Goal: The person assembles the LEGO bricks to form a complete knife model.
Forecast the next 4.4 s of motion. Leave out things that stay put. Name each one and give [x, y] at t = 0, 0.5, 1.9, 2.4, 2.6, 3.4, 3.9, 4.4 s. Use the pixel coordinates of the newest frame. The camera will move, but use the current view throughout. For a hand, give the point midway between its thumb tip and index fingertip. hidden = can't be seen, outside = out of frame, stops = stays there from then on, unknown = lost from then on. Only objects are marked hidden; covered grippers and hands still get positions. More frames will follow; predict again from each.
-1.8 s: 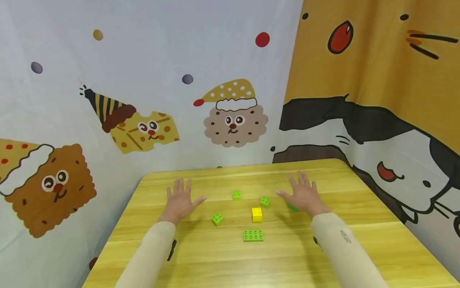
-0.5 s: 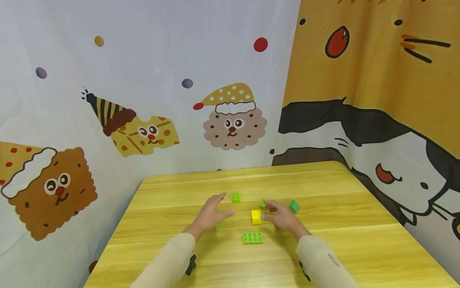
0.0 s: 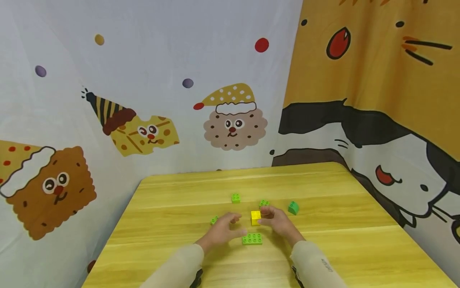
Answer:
long lime green brick: [252, 238] [253, 239] [249, 210] [252, 214] stops
left hand: [245, 225] [253, 239] [249, 212] [252, 217] [253, 218] [253, 219] [253, 219] [225, 203]

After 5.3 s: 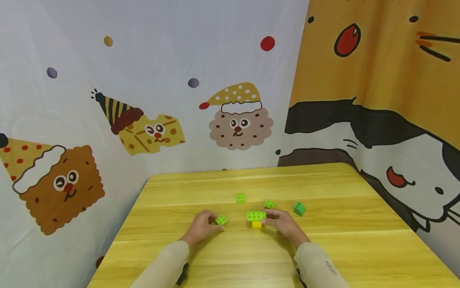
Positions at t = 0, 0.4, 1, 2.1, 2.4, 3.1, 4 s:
small lime green square brick: [221, 221] [220, 217] [227, 204] [248, 205] [251, 207] [255, 212] [256, 213]
left hand: [222, 226] [221, 222] [228, 206] [249, 206] [253, 209] [256, 214] [258, 215]

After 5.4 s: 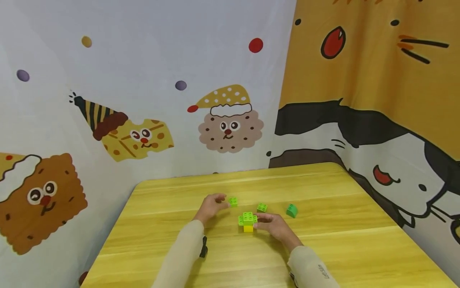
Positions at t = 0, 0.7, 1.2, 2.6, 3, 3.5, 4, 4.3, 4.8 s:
small lime green square brick: [234, 202] [232, 201] [231, 201] [231, 196] [233, 196] [238, 201] [243, 206] [245, 209] [247, 212]
left hand: [229, 201] [233, 202] [232, 203] [233, 197] [234, 198] [240, 202] [245, 207] [247, 210] [248, 214]

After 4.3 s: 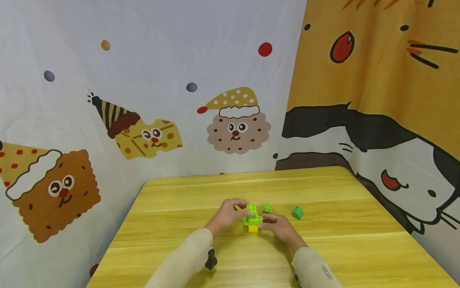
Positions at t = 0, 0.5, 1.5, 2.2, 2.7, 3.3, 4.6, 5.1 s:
small lime green square brick: [267, 209] [267, 209] [267, 209] [267, 209] [267, 209] [267, 209] [262, 199] [255, 200]
left hand: [253, 210] [254, 213] [255, 215] [249, 220] stops
right hand: [261, 222] [260, 222] [261, 222] [260, 222] [264, 215] [272, 207] [265, 200] [257, 202]

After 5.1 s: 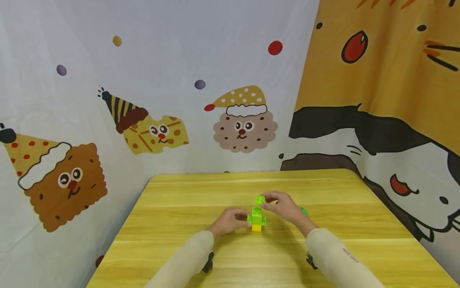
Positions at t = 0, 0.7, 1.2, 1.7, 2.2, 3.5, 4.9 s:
small lime green square brick: [260, 200] [257, 209] stops
dark green sloped brick: [304, 211] [304, 211] [304, 211] [303, 212] [302, 213] [262, 199] [257, 205]
right hand: [261, 202] [258, 210] [258, 211] [283, 204] [303, 213] [262, 200] [259, 206]

